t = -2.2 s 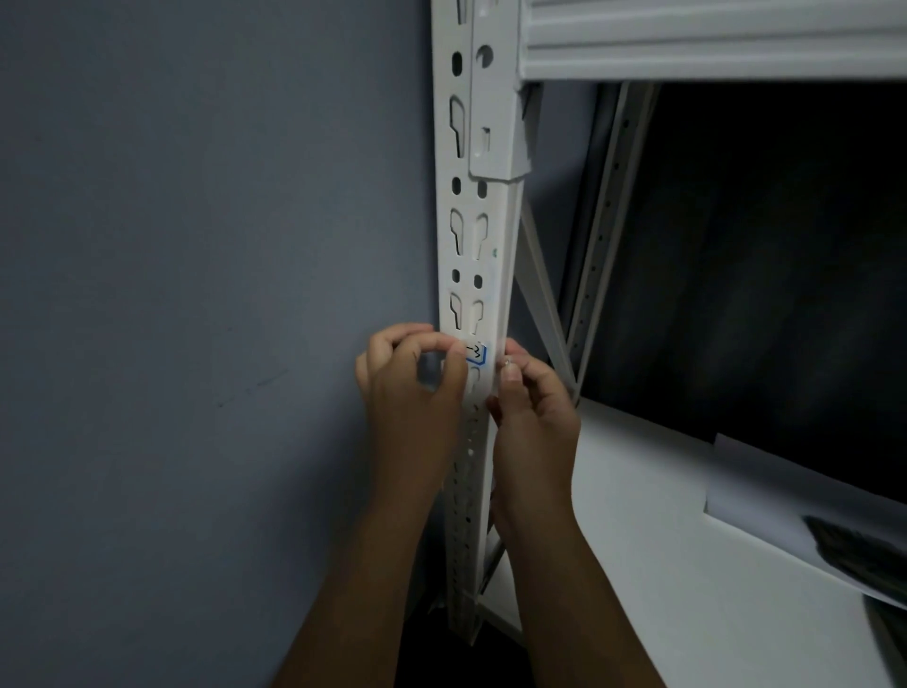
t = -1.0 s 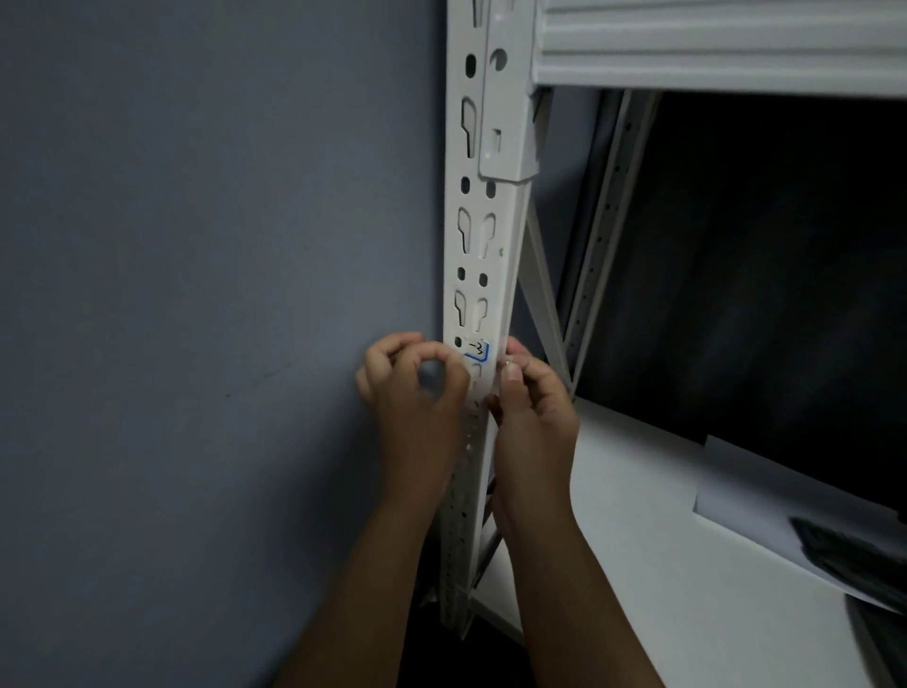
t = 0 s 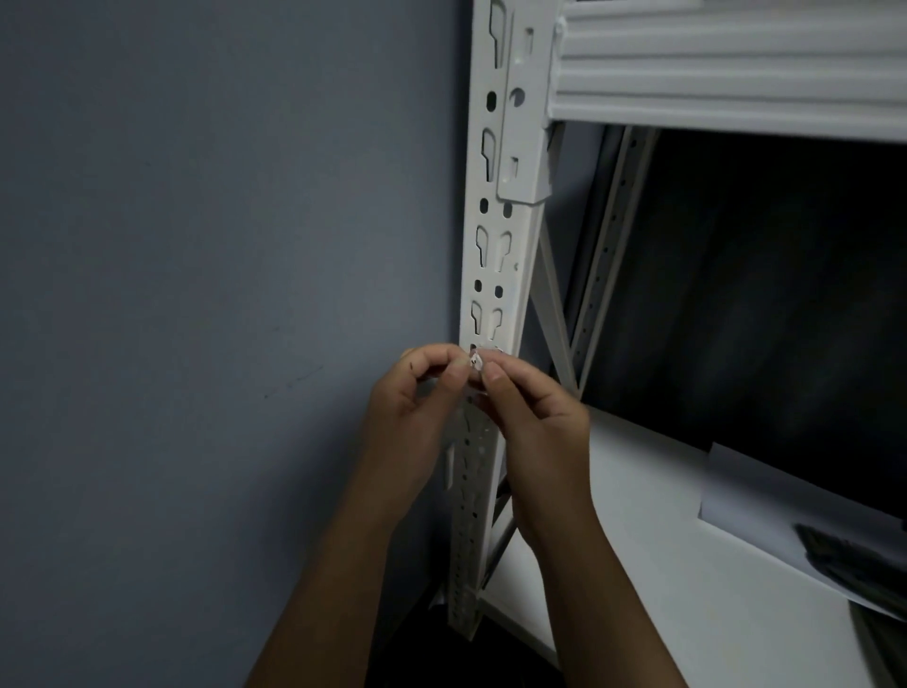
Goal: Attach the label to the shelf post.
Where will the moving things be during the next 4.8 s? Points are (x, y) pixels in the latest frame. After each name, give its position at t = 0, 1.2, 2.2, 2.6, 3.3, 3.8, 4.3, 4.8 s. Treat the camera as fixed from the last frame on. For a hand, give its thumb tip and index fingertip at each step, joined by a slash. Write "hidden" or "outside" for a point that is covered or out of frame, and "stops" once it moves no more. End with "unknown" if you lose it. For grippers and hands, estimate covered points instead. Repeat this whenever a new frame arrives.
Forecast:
left hand: (462, 362)/(474, 362) (481, 351)/(478, 348) (485, 348)/(481, 348) (488, 354)/(486, 364) (486, 353)/(489, 354) (485, 351)/(487, 356) (476, 358)/(474, 364) (478, 344)/(475, 349)
right hand: (484, 368)/(474, 349) (530, 355)/(520, 348) (528, 356)/(521, 347) (523, 357)/(518, 348) (523, 358)/(516, 348) (500, 355)/(509, 348) stops

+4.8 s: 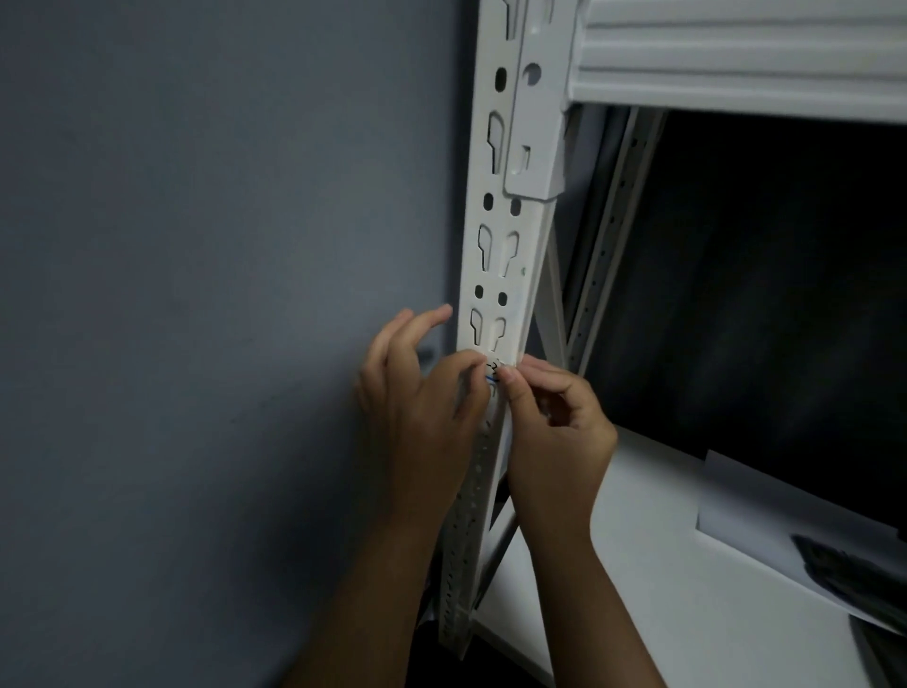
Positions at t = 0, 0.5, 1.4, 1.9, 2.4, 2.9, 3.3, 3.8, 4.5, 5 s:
left hand: (477, 356)/(474, 362) (479, 360)/(470, 360) (478, 362)/(471, 361) (482, 368)/(469, 373) (478, 356)/(473, 358) (482, 357)/(474, 357) (483, 369)/(473, 374) (479, 354)/(475, 358) (482, 373)/(484, 376) (499, 452)/(516, 454)
right hand: (504, 371)/(518, 365) (505, 370)/(517, 364) (506, 370)/(519, 363) (504, 371)/(515, 366) (506, 369)/(519, 365) (503, 369)/(516, 365) (506, 369)/(517, 365) (507, 370)/(522, 365) (510, 381)/(507, 369) (527, 462)/(516, 442)

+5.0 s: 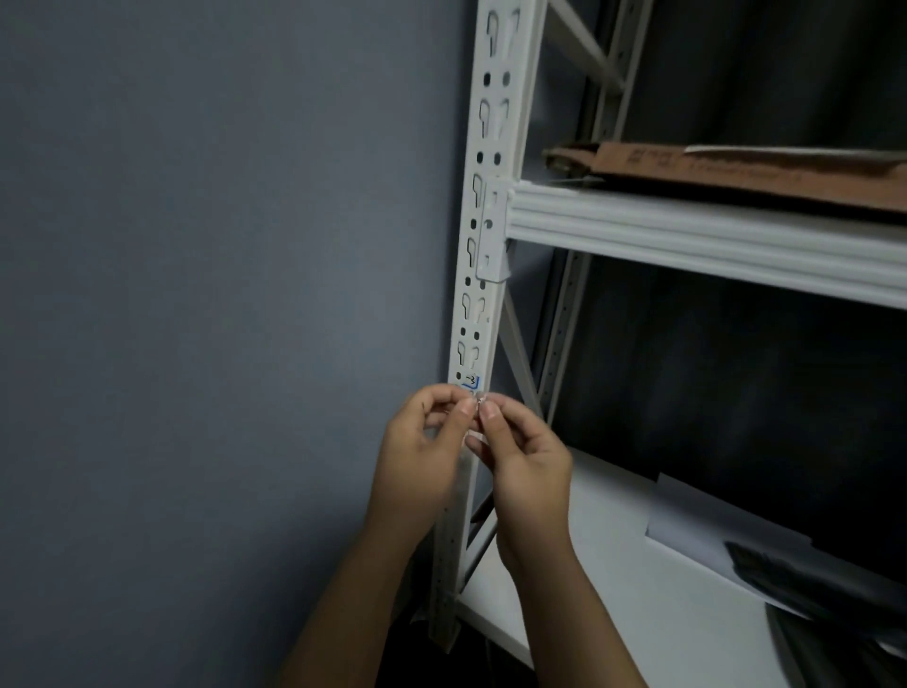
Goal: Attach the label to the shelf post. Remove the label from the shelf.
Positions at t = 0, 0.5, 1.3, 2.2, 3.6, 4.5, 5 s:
left hand: (468, 402)/(474, 399) (429, 403)/(433, 407) (471, 389)/(468, 401) outside (602, 269)/(599, 282) (446, 382)/(450, 378) (464, 383)/(461, 382)
right hand: (481, 407)/(475, 395) (439, 407)/(430, 406) (495, 398)/(491, 392) outside (619, 275)/(619, 267) (487, 385)/(491, 372) (480, 389)/(487, 373)

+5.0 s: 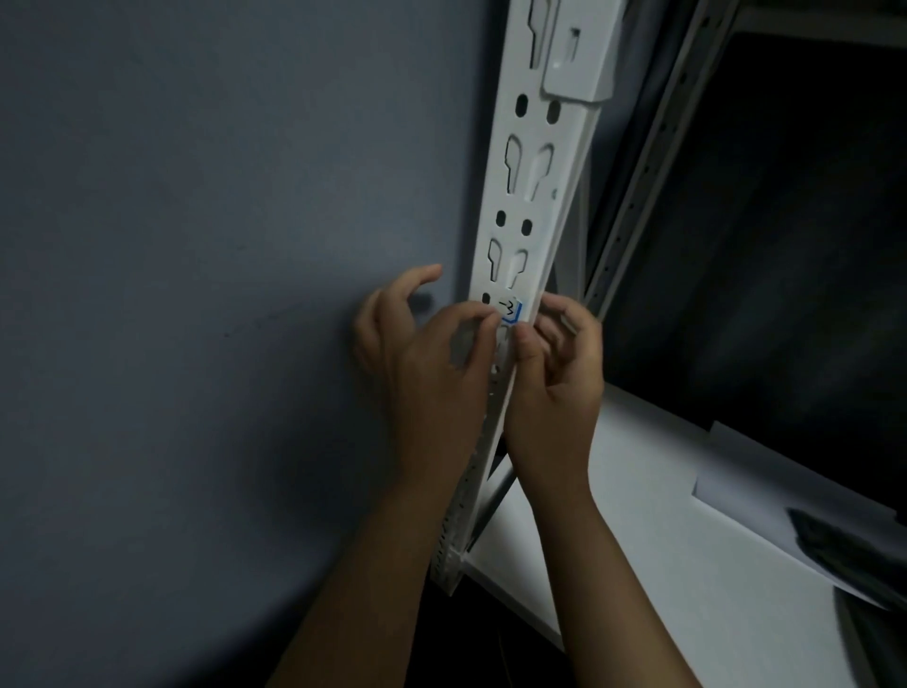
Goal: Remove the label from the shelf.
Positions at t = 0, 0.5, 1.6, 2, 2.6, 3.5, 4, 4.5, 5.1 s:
left hand: (495, 314)/(489, 311) (492, 321)/(494, 318) (494, 328)/(493, 322) (499, 330)/(501, 333) (493, 318)/(493, 306) (493, 323)/(490, 312) (493, 323)/(488, 318) (502, 328)/(494, 325) (509, 330)/(498, 325)

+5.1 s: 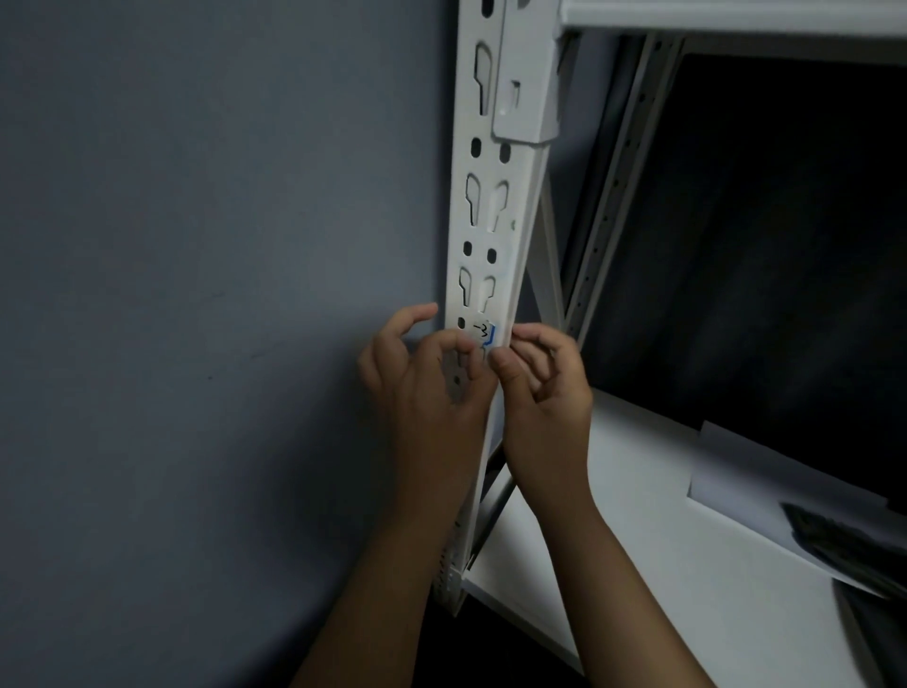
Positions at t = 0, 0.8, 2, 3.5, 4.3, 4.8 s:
left hand: (483, 352)/(475, 347) (491, 344)/(489, 351) (496, 341)/(501, 342) (474, 345)/(473, 342) (481, 341)/(482, 338) (480, 344)/(482, 348)
right hand: (496, 352)/(508, 332) (507, 352)/(500, 339) (511, 347)/(507, 333) (518, 344)/(526, 333) (513, 351)/(524, 341) (513, 351)/(522, 339)

